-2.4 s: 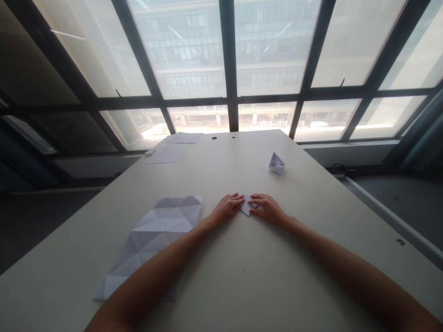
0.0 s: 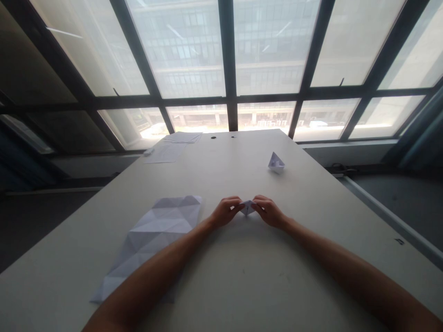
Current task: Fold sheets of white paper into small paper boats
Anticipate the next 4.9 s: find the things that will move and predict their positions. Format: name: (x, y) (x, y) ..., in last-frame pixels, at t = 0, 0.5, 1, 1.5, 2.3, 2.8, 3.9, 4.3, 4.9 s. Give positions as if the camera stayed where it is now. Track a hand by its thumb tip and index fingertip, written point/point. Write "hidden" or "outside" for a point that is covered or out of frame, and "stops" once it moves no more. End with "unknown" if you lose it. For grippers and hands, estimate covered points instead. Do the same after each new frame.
white paper boat: (248, 207) (248, 205) (248, 206) (247, 206) (248, 193) (247, 191) (248, 204) (247, 205) (246, 210)
left hand: (245, 206)/(244, 211) (244, 204)/(246, 210) (244, 203)/(245, 209) (243, 201)/(245, 208) (236, 193)/(234, 198) (231, 190)/(233, 189) (249, 207)/(247, 213) (247, 204)/(248, 209) (241, 198)/(243, 200)
right hand: (252, 205)/(254, 213) (253, 204)/(253, 211) (253, 203)/(254, 211) (254, 202)/(257, 211) (262, 192)/(260, 200) (263, 189)/(262, 197) (250, 205)/(253, 212) (249, 206)/(255, 215) (247, 215)/(258, 220)

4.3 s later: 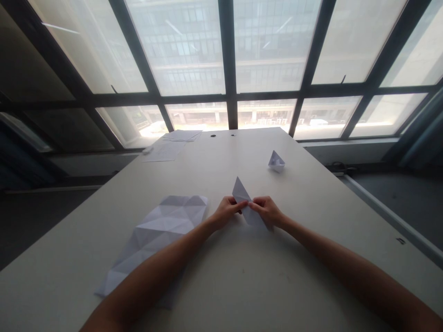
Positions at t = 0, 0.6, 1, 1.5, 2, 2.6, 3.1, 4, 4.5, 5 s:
white paper boat: (247, 203) (246, 208) (246, 202) (240, 192) (241, 196) (249, 200) (247, 203) (248, 207) (248, 202) (247, 202)
left hand: (247, 202)/(248, 207) (241, 196)/(243, 198) (246, 203)/(247, 203) (234, 190)/(235, 190) (238, 192)/(239, 192) (241, 193)/(238, 186) (245, 201)/(245, 204) (246, 202)/(239, 199) (247, 200)/(246, 198) (247, 203)/(251, 202)
right hand: (249, 205)/(255, 213) (247, 213)/(258, 218) (248, 208)/(254, 215) (249, 203)/(251, 211) (257, 193)/(255, 205) (254, 201)/(257, 208) (256, 201)/(255, 198) (254, 203)/(260, 201) (254, 198)/(261, 196) (253, 203)/(254, 195)

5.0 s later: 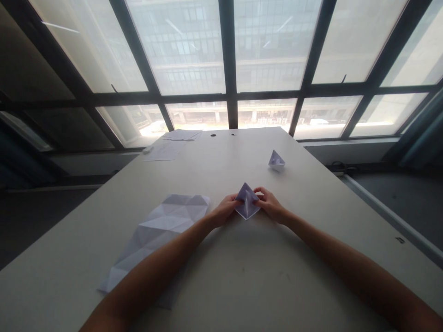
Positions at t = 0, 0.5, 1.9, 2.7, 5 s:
white paper boat: (247, 202) (249, 203) (248, 201) (261, 169) (257, 164)
left hand: (247, 202)/(251, 201) (250, 204)/(254, 199) (246, 197)/(246, 195) (236, 191)/(238, 188) (201, 166)/(206, 169)
right hand: (253, 203)/(254, 195) (256, 205)/(248, 193) (255, 196)/(256, 200) (265, 167)/(266, 168) unknown

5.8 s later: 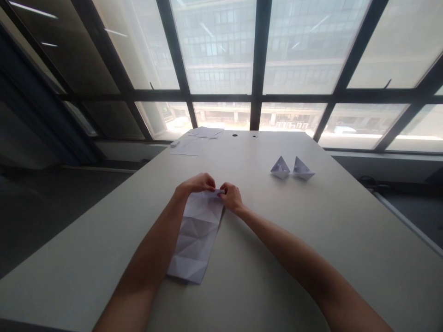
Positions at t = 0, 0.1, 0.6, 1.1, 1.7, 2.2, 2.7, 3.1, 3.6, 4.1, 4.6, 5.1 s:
creased white paper sheet: (190, 231) (192, 230) (249, 229) (276, 231) (275, 230) (275, 231) (275, 230) (270, 219) (271, 210) (273, 207) (274, 203) (276, 207)
left hand: (215, 191)/(214, 192) (216, 190)/(214, 192) (214, 198)/(221, 185) (264, 188)/(268, 185) (256, 202)/(258, 190) (258, 223)/(260, 195) (258, 223)/(261, 196) (256, 211)/(262, 205) (254, 200)/(258, 198) unknown
right hand: (219, 194)/(219, 191) (220, 192)/(221, 190) (257, 185)/(256, 185) (282, 190)/(282, 185) (284, 191)/(285, 183) (275, 211)/(272, 200) (276, 222)/(272, 201) (278, 213)/(272, 207) (287, 208)/(282, 205) (288, 203)/(286, 206) (291, 194)/(290, 194) (284, 200)/(291, 183)

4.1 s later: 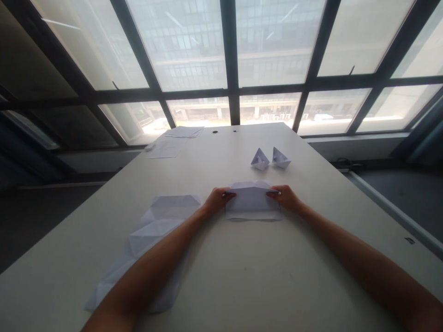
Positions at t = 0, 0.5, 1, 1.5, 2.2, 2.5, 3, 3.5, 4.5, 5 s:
right hand: (267, 194)/(267, 196) (269, 185)/(269, 185) (264, 191)/(270, 174) (253, 203)/(252, 189) (252, 204)/(252, 190) (254, 203)/(254, 189) (251, 210)/(247, 194) (252, 207)/(249, 192) (254, 206)/(248, 194) (258, 199)/(258, 187)

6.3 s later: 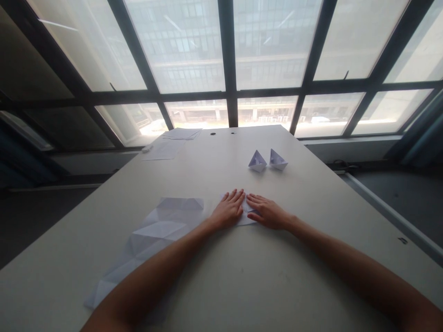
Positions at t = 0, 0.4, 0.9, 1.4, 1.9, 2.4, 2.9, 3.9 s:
creased white paper sheet: (246, 209) (245, 210) (248, 211) (243, 209) (248, 210) (249, 209) (249, 210) (257, 213)
left hand: (241, 207)/(245, 194) (244, 206)/(245, 194) (248, 211)/(251, 196) (238, 199)/(232, 186) (246, 208)/(252, 199) (246, 210)/(252, 203) (248, 210)/(251, 209) (252, 222)/(260, 206)
right hand: (248, 216)/(244, 198) (247, 221)/(241, 204) (251, 210)/(246, 202) (251, 209)/(245, 197) (251, 208)/(247, 195) (251, 208)/(247, 195) (252, 208)/(247, 198) (255, 201)/(252, 192)

